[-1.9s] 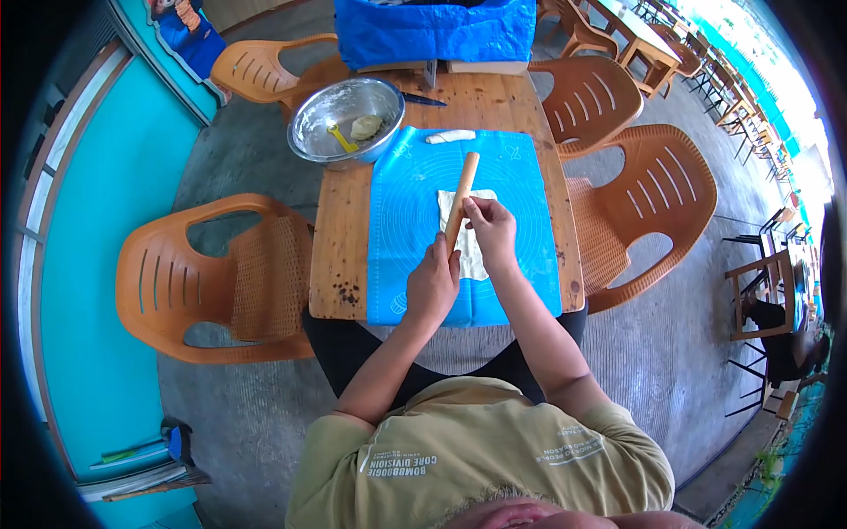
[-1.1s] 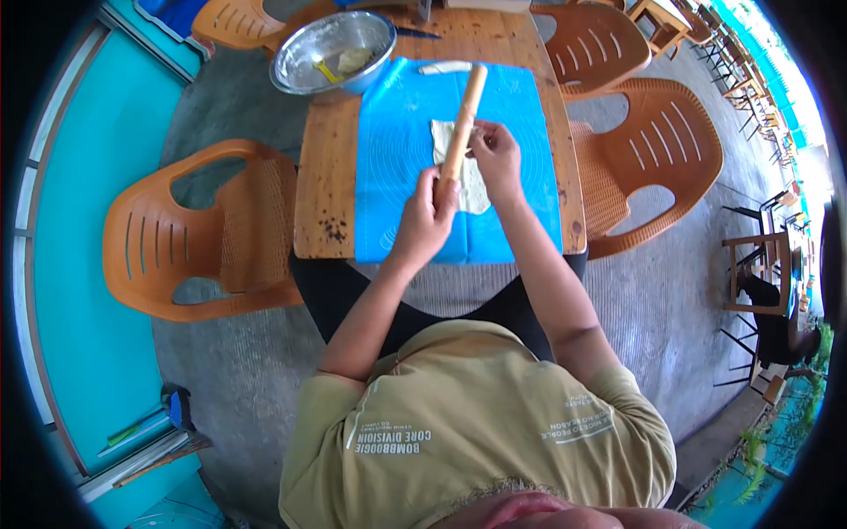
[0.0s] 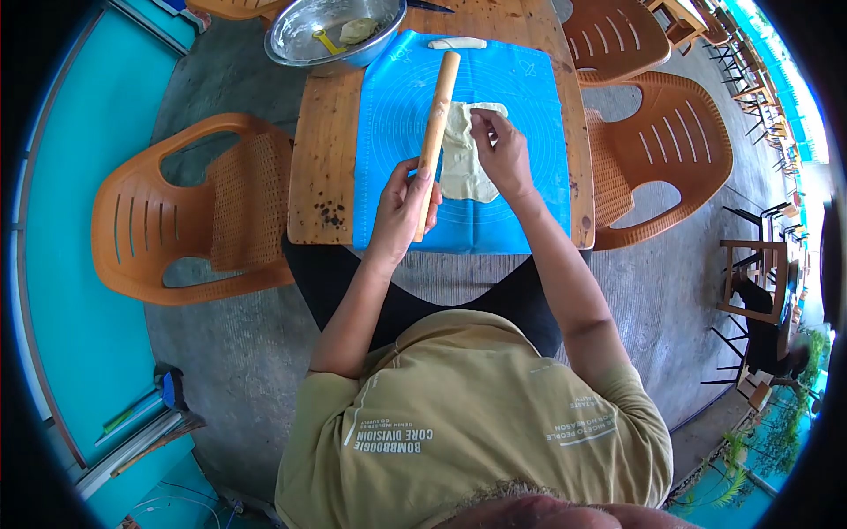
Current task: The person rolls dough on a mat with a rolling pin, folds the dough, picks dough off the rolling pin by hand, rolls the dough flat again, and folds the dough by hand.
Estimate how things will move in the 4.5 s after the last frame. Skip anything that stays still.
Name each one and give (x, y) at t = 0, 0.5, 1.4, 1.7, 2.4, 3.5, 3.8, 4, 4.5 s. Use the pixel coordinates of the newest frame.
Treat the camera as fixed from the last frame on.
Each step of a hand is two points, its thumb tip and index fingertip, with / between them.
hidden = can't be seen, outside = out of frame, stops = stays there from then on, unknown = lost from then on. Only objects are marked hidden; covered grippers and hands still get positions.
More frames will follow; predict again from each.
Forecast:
wooden rolling pin: (433, 142) (451, 147) (454, 145) (456, 146) (464, 149) (472, 162) stops
left hand: (425, 164)/(435, 160) (444, 172)/(453, 165) (451, 173)/(457, 168) (456, 176)/(456, 167) (469, 187)/(463, 174) (475, 188)/(474, 182) (478, 192)/(476, 186) (482, 196)/(478, 189) (485, 195)/(484, 188)
right hand: (474, 116)/(472, 110) (476, 98)/(467, 115) (482, 125)/(476, 118) (487, 120)/(483, 116) (482, 101)/(464, 117) (484, 126)/(466, 129) (488, 125)/(466, 128) (487, 125)/(466, 133) (481, 120)/(468, 136)

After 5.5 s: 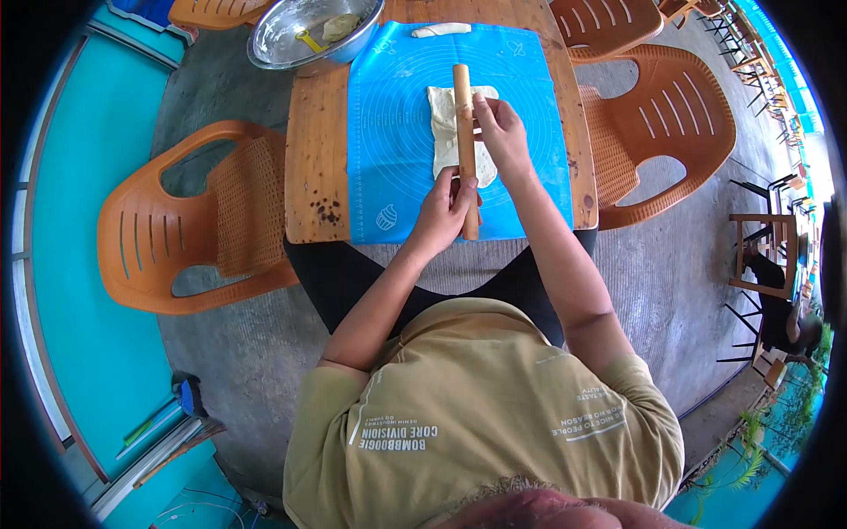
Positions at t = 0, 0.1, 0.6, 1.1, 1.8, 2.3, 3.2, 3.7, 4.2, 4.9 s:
wooden rolling pin: (466, 149) (467, 150) (471, 152) (426, 141) (458, 126) (467, 133) (475, 116) (475, 95) (474, 112) (469, 124)
left hand: (476, 176)/(473, 174) (476, 176)/(473, 173) (478, 179)/(479, 180) (425, 155)/(439, 162) (425, 149)/(418, 130) (436, 137)/(437, 115) (442, 89)/(427, 67) (439, 44)/(424, 31) (438, 79)/(423, 60) (439, 113)/(419, 83)
right hand: (475, 92)/(480, 96) (472, 93)/(472, 103) (467, 95)/(478, 95) (471, 102)/(465, 96) (508, 131)/(521, 95) (501, 142)/(503, 125) (516, 100)/(525, 77) (517, 57)/(526, 42) (515, 90)/(524, 72) (502, 124)/(516, 96)

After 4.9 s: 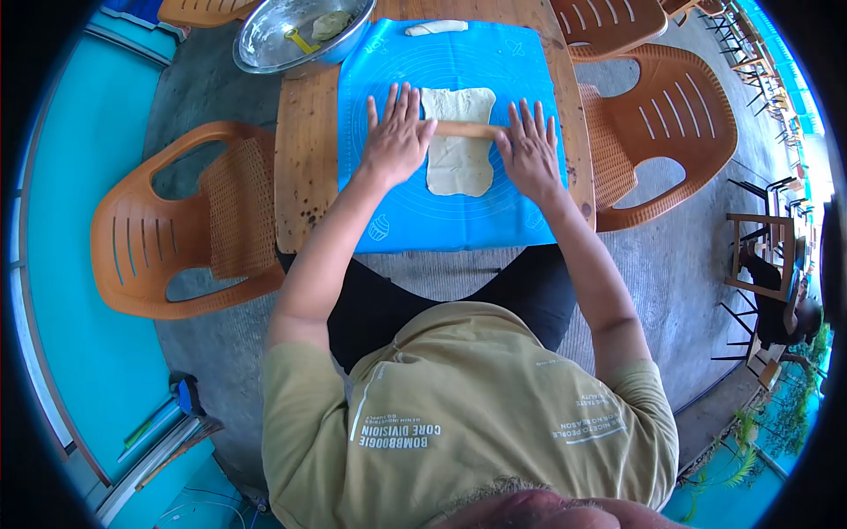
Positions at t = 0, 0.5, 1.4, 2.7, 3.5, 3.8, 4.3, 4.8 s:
wooden rolling pin: (464, 130) (466, 143) (476, 167) (478, 161) (472, 97) (472, 109) (474, 89) (471, 110)
left hand: (433, 118)/(412, 85) (431, 148)/(416, 110) (435, 198)/(425, 157) (438, 181)/(424, 140) (460, 194)/(445, 158) stops
right hand: (499, 130)/(514, 100) (503, 157)/(512, 125) (504, 201)/(517, 165) (491, 182)/(513, 145) (443, 70)/(457, 44) (447, 95)/(461, 64) (446, 55)/(465, 31) (445, 101)/(460, 68)

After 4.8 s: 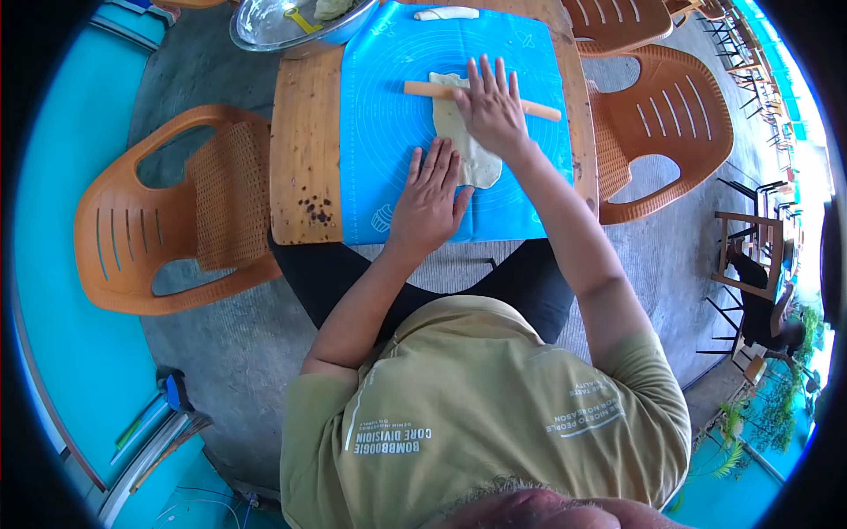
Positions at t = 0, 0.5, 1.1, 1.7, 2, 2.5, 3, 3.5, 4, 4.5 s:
wooden rolling pin: (483, 99) (481, 114) (483, 107) (484, 119) (486, 108) (488, 145) (485, 168) (482, 181) (473, 204) (471, 167)
right hand: (456, 89)/(473, 56) (456, 126)/(469, 90) (459, 108)/(469, 74) (463, 131)/(475, 93) (466, 106)/(476, 74) (471, 189)/(479, 147) (501, 197)/(512, 157) (507, 194)/(519, 156) (519, 212)/(515, 187) (490, 190)/(498, 151)

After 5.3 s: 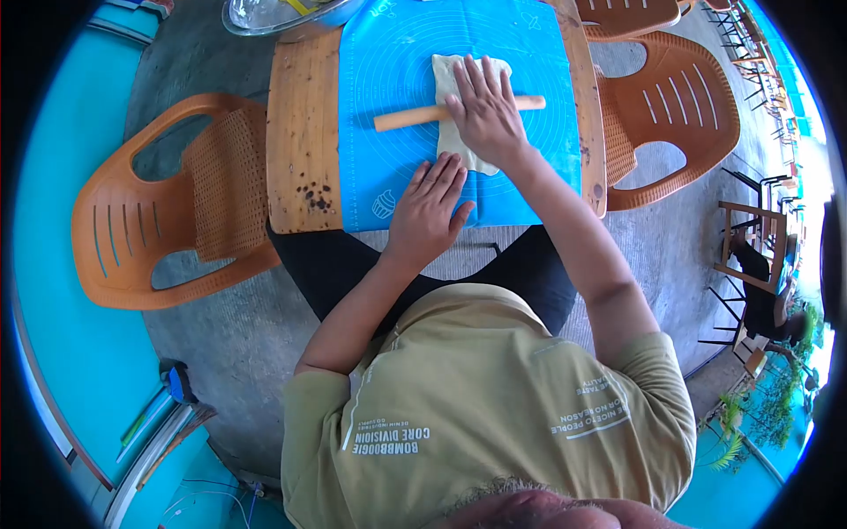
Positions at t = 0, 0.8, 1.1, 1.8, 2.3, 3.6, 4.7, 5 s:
wooden rolling pin: (459, 111) (459, 107) (454, 78) (454, 80) (459, 105) (450, 47) (502, 118) (505, 83)
left hand: (471, 200)/(463, 166) (470, 198)/(462, 165) (470, 199)/(463, 165) (471, 188)/(468, 160) (461, 173)/(455, 151) stops
right hand: (448, 94)/(460, 59) (447, 83)/(459, 50) (436, 35)/(451, 6) (434, 37)/(448, 10) (443, 88)/(457, 53) (434, 18)/(433, 13) (475, 104)/(490, 70) (489, 34)/(510, 12)

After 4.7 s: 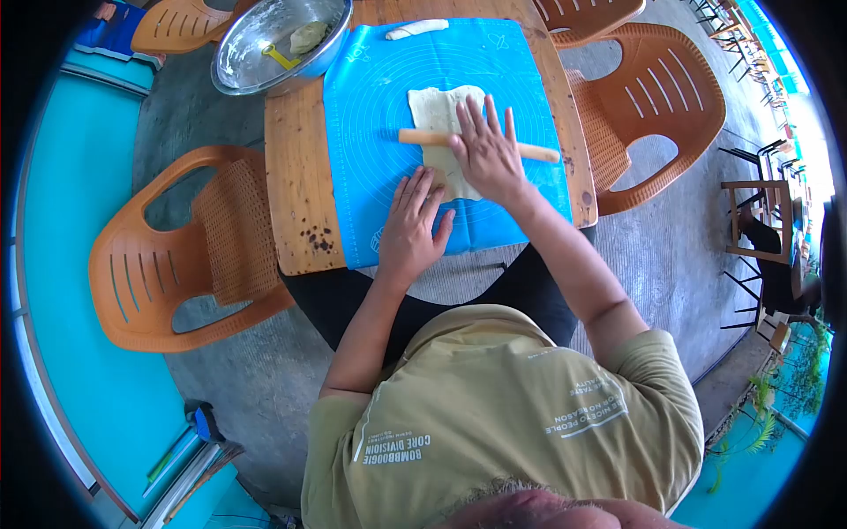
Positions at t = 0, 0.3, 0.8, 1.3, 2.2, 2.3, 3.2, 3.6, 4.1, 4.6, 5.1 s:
wooden rolling pin: (479, 144) (480, 109) (481, 113) (480, 120) (480, 86) (482, 82) (457, 128) (456, 127) (452, 104) (453, 131) (452, 104)
right hand: (452, 135)/(462, 99) (457, 63)/(474, 38) (458, 69)/(474, 43) (460, 82)/(476, 57) (490, 93)/(483, 74) (492, 87)/(483, 69) (446, 110)/(455, 78) (446, 108)/(450, 77) (437, 64)/(450, 38) (439, 123)/(447, 88) (436, 61)/(452, 35)

